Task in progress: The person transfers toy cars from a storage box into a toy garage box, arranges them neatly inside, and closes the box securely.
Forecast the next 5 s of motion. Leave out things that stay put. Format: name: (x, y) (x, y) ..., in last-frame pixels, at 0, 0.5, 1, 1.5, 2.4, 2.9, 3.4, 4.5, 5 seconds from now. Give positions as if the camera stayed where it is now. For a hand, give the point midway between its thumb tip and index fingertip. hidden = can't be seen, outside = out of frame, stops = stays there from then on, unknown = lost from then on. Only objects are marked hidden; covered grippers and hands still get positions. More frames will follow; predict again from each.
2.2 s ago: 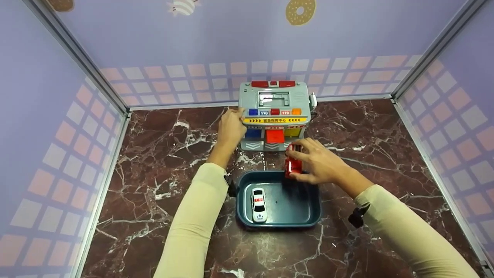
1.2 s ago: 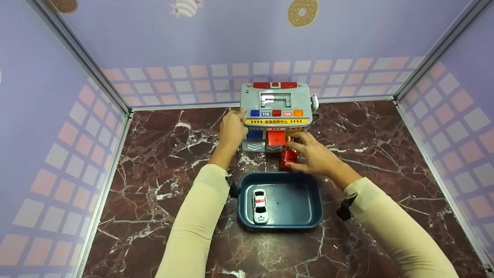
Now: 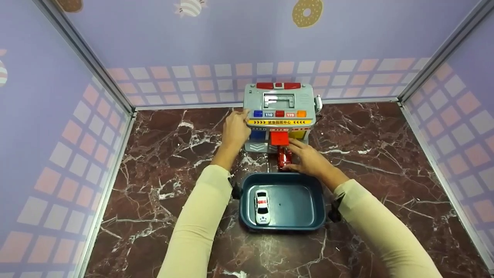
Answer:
red toy car: (284, 159) (281, 158) (278, 155) (276, 154) (276, 151) (276, 150) hidden hidden hidden

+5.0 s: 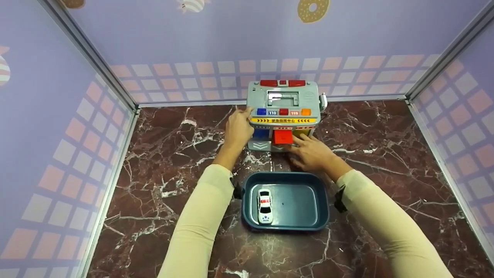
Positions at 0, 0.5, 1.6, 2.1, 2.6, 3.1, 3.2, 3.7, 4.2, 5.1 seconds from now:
right hand: (283, 150) (288, 150) (286, 151) (288, 140) (280, 128) (277, 127) (277, 127) (276, 125) (277, 122) (277, 118)

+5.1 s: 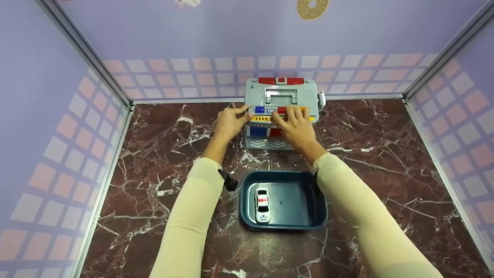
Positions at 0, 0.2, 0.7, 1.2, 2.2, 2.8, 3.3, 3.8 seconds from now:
right hand: (275, 117) (275, 116) (275, 119) (271, 120) (262, 120) (261, 146) (261, 187) (257, 208)

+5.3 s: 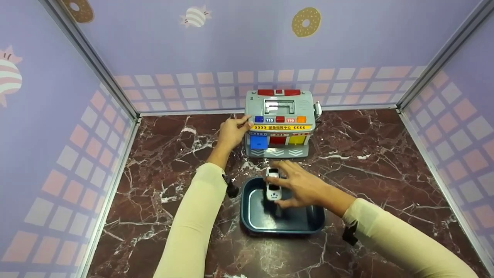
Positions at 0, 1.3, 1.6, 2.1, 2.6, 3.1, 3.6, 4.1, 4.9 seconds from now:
white toy police car: (273, 185) (276, 156) (275, 157) (269, 161) (262, 162) (259, 161) stops
right hand: (267, 188) (270, 159) (269, 159) (264, 162) (257, 164) (254, 162) (255, 160) (255, 157) (256, 155)

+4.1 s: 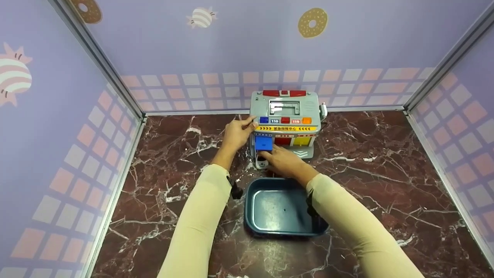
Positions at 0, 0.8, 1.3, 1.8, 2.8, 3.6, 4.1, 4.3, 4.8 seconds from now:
right hand: (259, 157) (260, 156) (261, 153) (262, 155) (264, 164) (266, 157) stops

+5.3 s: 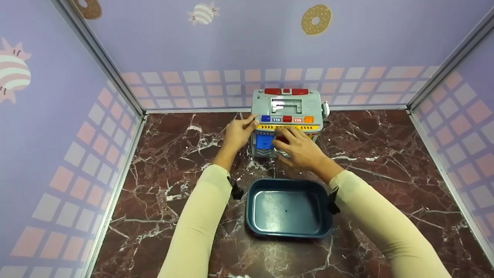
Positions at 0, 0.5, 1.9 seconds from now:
right hand: (271, 145) (262, 135) (261, 131)

